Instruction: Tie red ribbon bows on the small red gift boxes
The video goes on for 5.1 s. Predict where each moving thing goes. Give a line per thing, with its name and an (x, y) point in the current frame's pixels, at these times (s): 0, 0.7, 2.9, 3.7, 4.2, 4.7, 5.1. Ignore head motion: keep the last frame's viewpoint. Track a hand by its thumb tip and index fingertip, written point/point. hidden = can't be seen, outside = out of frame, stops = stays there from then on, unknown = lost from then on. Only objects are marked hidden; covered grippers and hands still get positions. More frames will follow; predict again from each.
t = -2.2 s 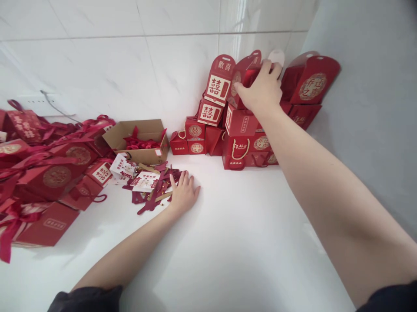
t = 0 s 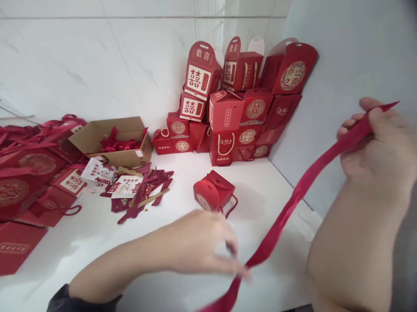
small red gift box with dark red cord handle: (214, 192) (206, 200) (209, 203) stops
red satin ribbon: (296, 198) (243, 224) (233, 225) (234, 226) (233, 226) (217, 193) (219, 192)
right hand: (369, 110)/(363, 102) (221, 191)/(226, 189) (204, 180)/(212, 189) (204, 182)/(210, 192) (205, 183)/(208, 193) (232, 187)/(240, 194) (231, 201)/(236, 198)

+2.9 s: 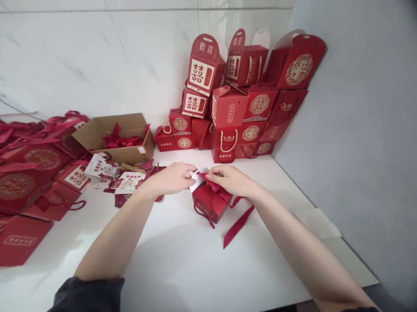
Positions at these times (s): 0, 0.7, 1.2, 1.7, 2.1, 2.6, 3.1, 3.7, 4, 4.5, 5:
small red gift box with dark red cord handle: (211, 198) (211, 199) (211, 199) (212, 198) (212, 198) (214, 198) (214, 198) (214, 198) (221, 188) (225, 192) (219, 195)
red satin ribbon: (236, 221) (236, 221) (235, 222) (219, 189) (222, 189) (220, 189) (223, 191) (227, 189) (225, 179) (227, 183) (225, 184)
left hand: (197, 180)/(200, 177) (199, 184)/(200, 181) (199, 175)/(196, 181) (173, 168)/(168, 170) (207, 194)/(200, 187) (208, 184)/(199, 190) (207, 183)/(196, 188) (210, 185)/(200, 188) (206, 177)/(199, 181) (204, 184)/(196, 191) (193, 195)/(187, 199)
right hand: (207, 175)/(215, 185) (207, 178)/(212, 188) (207, 178)/(210, 189) (235, 183)/(243, 190) (234, 197)/(238, 195) (232, 190)/(233, 190) (231, 194)/(231, 194) (236, 187)/(229, 187) (237, 175)/(227, 175) (256, 190)/(258, 188) (272, 188)/(271, 193)

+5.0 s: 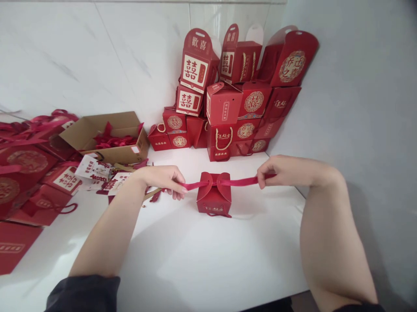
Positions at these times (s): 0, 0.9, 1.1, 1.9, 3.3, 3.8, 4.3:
red satin ribbon: (220, 183) (215, 183) (216, 183) (227, 174) (206, 161) (210, 167) (244, 150)
left hand: (188, 194)/(183, 199) (202, 187)/(196, 190) (195, 184)/(190, 188) (178, 141)/(180, 130) (216, 150)/(213, 153) (218, 152)/(216, 156) (215, 190)/(220, 188)
right hand: (267, 185)/(265, 190) (234, 186)/(242, 190) (241, 179)/(249, 186) (286, 111)/(257, 130) (219, 144)/(219, 148) (215, 149)/(219, 148) (286, 109)/(282, 119)

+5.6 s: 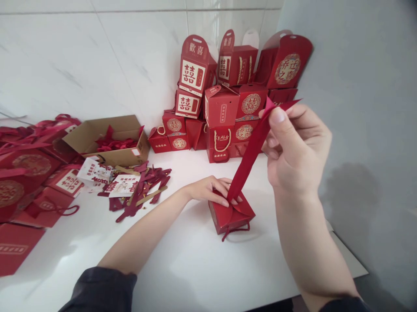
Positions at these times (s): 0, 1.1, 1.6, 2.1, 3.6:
small red gift box with dark red cord handle: (231, 212) (218, 199) stops
red satin ribbon: (248, 160) (223, 180) (221, 181) (243, 172) (223, 183)
left hand: (229, 208)/(237, 205) (217, 193)/(219, 192) (218, 193)/(220, 192) (218, 191)/(222, 191) (218, 193)/(219, 194)
right hand: (278, 113)/(270, 123) (231, 179)/(225, 185) (222, 179)/(221, 183) (270, 160)/(270, 163) (226, 158)/(226, 150)

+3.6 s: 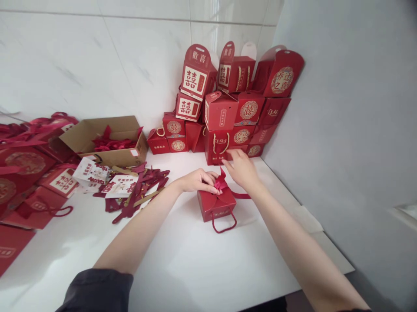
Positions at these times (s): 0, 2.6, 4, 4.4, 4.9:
red satin ribbon: (222, 184) (192, 202) (225, 193) (221, 193) (225, 199)
left hand: (217, 193)/(218, 194) (217, 190)/(214, 189) (219, 192)/(221, 193) (217, 184)/(221, 186) (220, 190)/(222, 190)
right hand: (225, 160)/(225, 153) (211, 180)/(207, 183) (229, 178)/(223, 174) (228, 182)/(223, 183) (225, 187)/(222, 189)

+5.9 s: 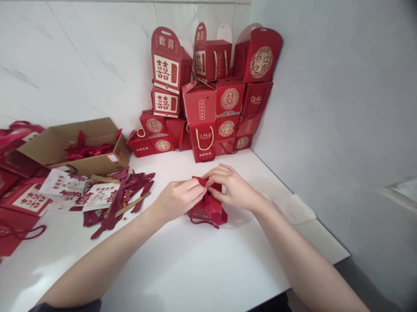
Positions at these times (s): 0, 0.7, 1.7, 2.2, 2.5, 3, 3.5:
red satin ribbon: (210, 204) (211, 200) (210, 200) (207, 196) (218, 179) (222, 185) (223, 190)
right hand: (212, 189)/(209, 190) (218, 186)/(209, 185) (216, 187)/(207, 181) (221, 179)/(213, 175) (240, 164)/(232, 165) (228, 165)/(226, 179) (216, 179)/(224, 193)

